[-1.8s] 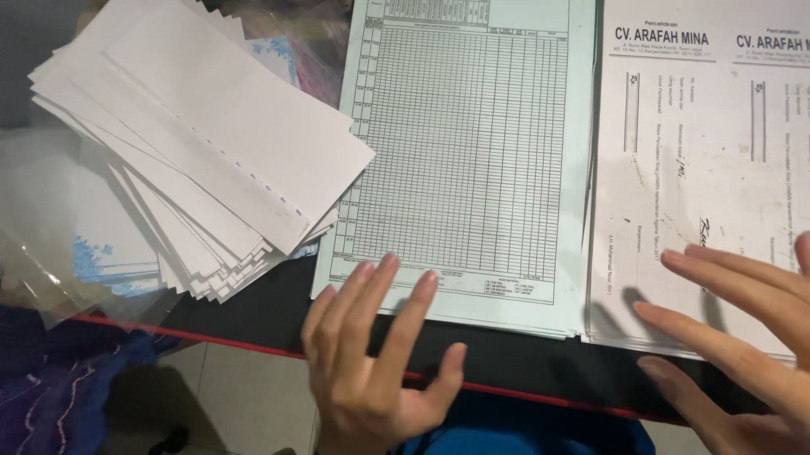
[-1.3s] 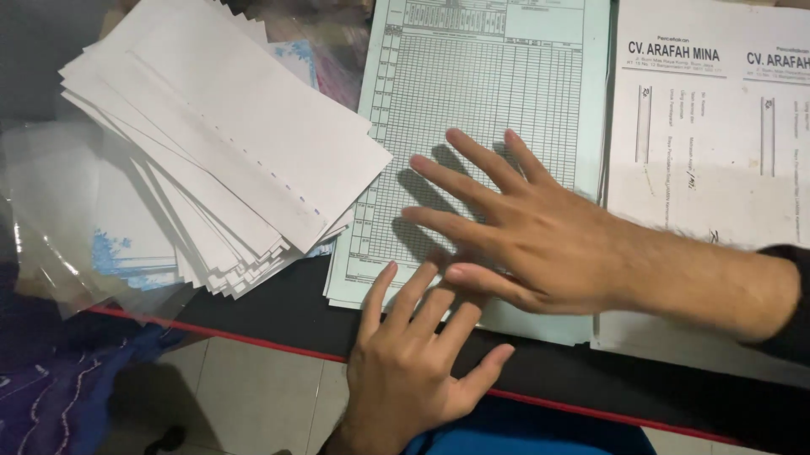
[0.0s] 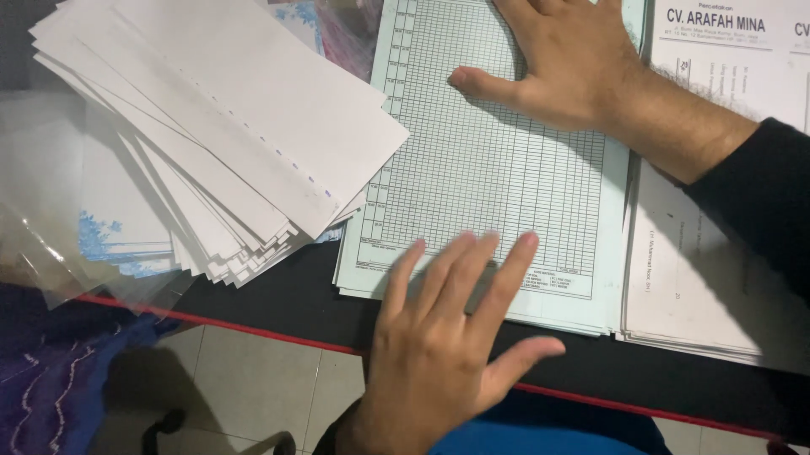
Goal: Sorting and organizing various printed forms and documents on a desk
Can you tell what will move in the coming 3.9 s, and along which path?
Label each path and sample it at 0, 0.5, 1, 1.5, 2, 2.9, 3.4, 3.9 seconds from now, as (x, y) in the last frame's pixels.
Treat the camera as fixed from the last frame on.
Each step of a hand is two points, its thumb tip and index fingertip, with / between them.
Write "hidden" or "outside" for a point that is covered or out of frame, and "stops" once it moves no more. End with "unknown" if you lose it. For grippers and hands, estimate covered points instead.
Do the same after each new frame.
left hand: (563, 337)/(524, 238) (536, 285)/(500, 184) (544, 291)/(511, 186) (469, 243)/(496, 34) (473, 241)/(474, 15) (489, 137)/(468, 15) unknown

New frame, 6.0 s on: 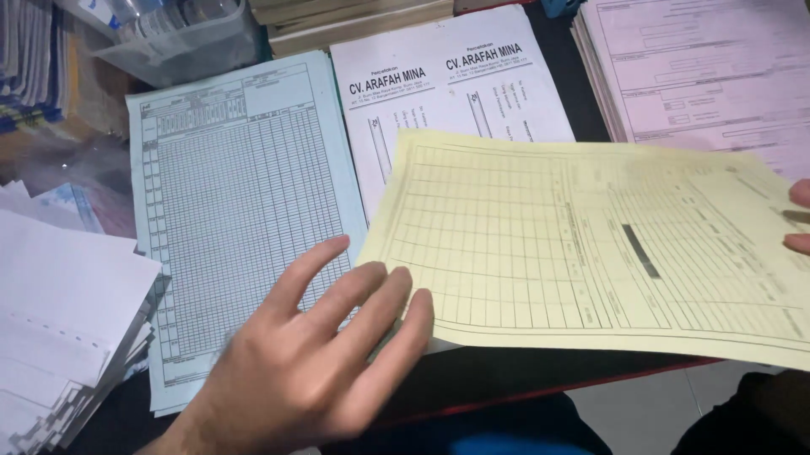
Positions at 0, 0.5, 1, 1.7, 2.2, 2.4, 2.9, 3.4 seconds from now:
yellow printed form: (595, 243) (371, 240) (359, 258) (213, 249) (216, 242) (219, 241) (212, 242) (215, 251)
left hand: (421, 305)/(413, 302) (447, 396)/(456, 364) (422, 380)/(432, 361) (278, 363)/(308, 326) (282, 369)/(300, 320) (287, 370)/(299, 320) (300, 372)/(295, 317) (312, 386)/(303, 334)

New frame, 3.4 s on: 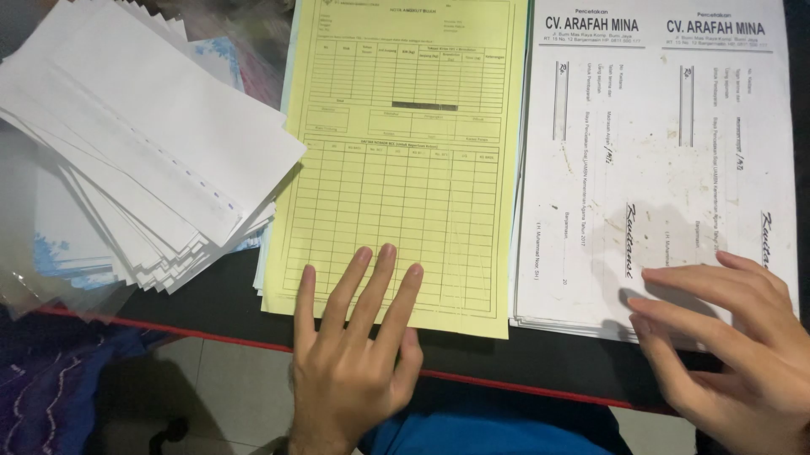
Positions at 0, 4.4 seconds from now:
left hand: (409, 322)/(418, 269) (403, 287)/(377, 245)
right hand: (635, 317)/(638, 300) outside

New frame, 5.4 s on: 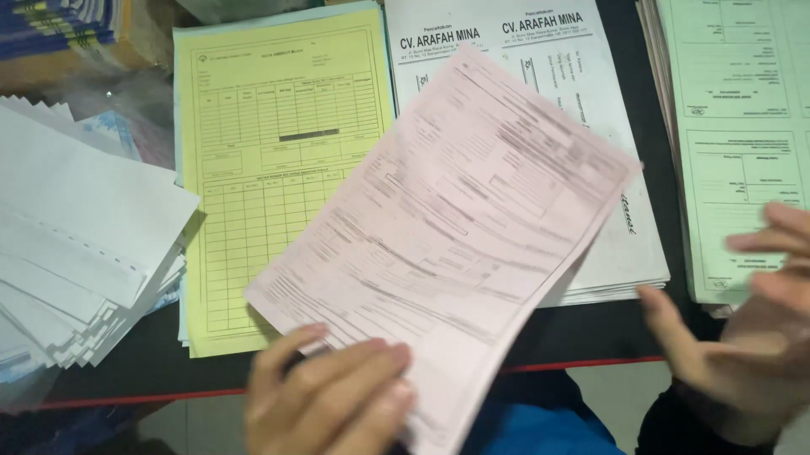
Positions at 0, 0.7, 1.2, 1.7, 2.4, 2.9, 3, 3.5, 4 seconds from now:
pink printed form: (449, 240) (526, 171) (529, 153) (556, 156) stops
green four-panel form: (744, 133) (744, 133) (744, 133) (744, 133) outside (684, 192) (677, 197) (607, 276) (532, 269)
left hand: (394, 413)/(404, 370) (548, 324)/(561, 312) (552, 299)/(571, 281) (572, 306)/(567, 270) (560, 316)/(572, 275) (549, 298)/(539, 270) (537, 296)/(525, 274) (349, 320)/(396, 278) (354, 408)/(366, 372)
right hand: (626, 299)/(720, 292) (641, 271)/(689, 222) (724, 278)/(709, 240) (709, 283)/(772, 186) outside (797, 356)/(794, 284) (794, 351)/(791, 289) outside/(799, 331) unknown

